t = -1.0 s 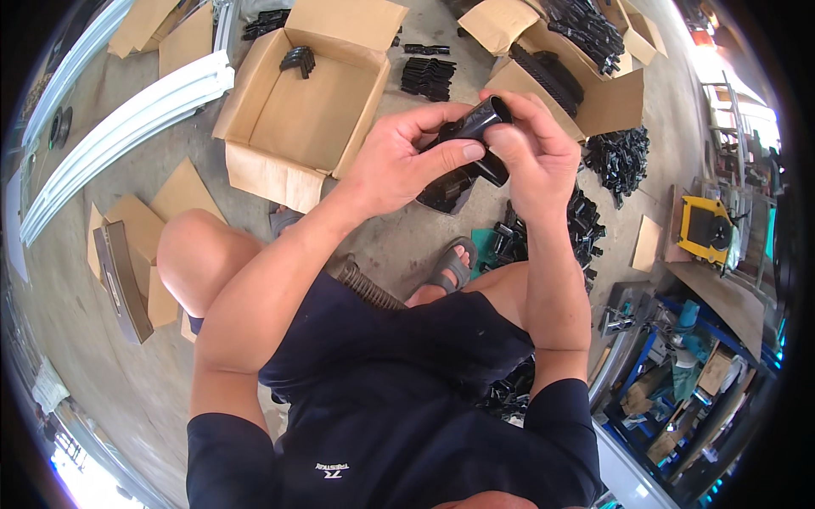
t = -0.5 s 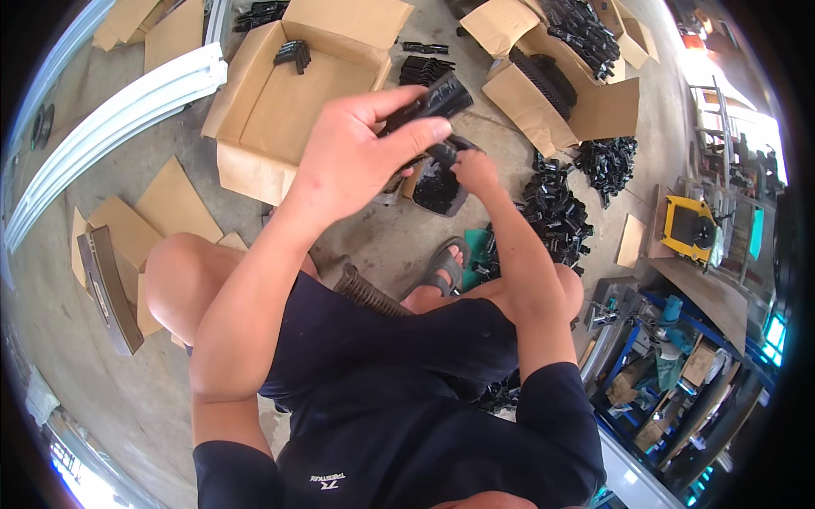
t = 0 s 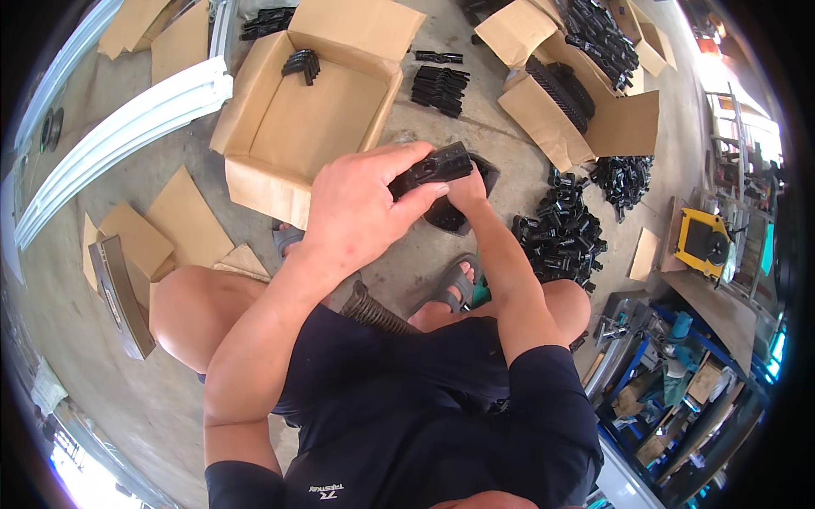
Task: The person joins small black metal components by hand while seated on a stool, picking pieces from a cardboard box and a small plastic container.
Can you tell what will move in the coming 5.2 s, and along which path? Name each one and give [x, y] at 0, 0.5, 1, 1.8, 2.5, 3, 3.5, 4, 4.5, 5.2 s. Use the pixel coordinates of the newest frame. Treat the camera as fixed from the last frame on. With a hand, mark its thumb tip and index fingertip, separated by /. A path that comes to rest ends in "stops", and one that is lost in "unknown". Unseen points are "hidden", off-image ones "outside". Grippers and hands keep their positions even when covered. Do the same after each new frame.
black T-shaped metal pipe joint: [423, 173] [435, 164] [446, 182] [458, 196] [452, 190] [449, 195] [451, 184] [458, 188] [466, 195] [462, 199]
left hand: [436, 190]/[422, 150] [448, 182]/[440, 149] [453, 200]/[445, 162] [447, 211]/[455, 184] [441, 206]/[449, 176] [443, 210]/[448, 179] [441, 202]/[447, 173] [445, 204]/[442, 176] [483, 218]/[482, 178] [460, 190]/[460, 162]
right hand: [445, 179]/[445, 172] [465, 173]/[459, 177] [512, 186]/[508, 183] [475, 210]/[478, 200] [467, 205]/[471, 192] [467, 204]/[468, 194] [464, 199]/[465, 186] [470, 196]/[477, 169] [491, 205]/[492, 167] [534, 173]/[512, 149]

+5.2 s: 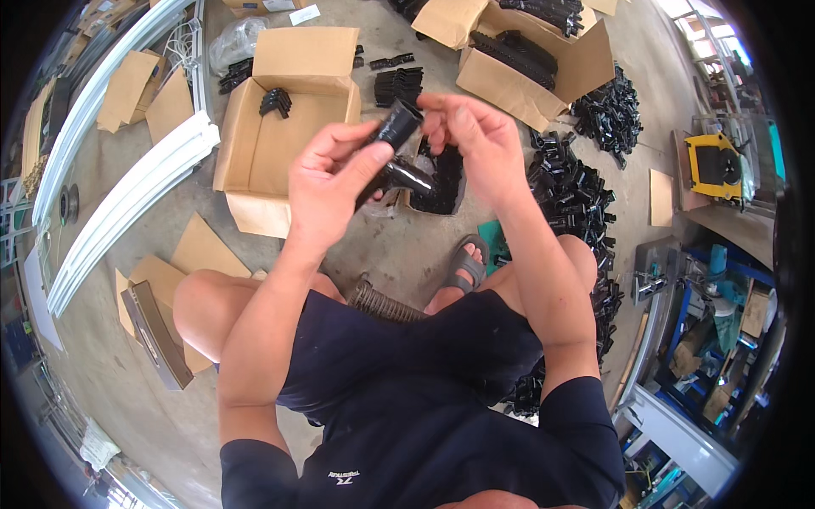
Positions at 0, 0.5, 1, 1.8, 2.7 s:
black T-shaped metal pipe joint: [388, 155] [306, 120] [308, 126] [378, 135] [376, 126]
left hand: [380, 146]/[378, 127] [274, 97]/[292, 85] [278, 113]/[297, 99] [363, 125]/[359, 105] [362, 119]/[358, 100]
right hand: [446, 112]/[427, 103] [388, 175]/[389, 175] [380, 173]/[377, 171] [409, 124]/[402, 120] [402, 115]/[393, 118]

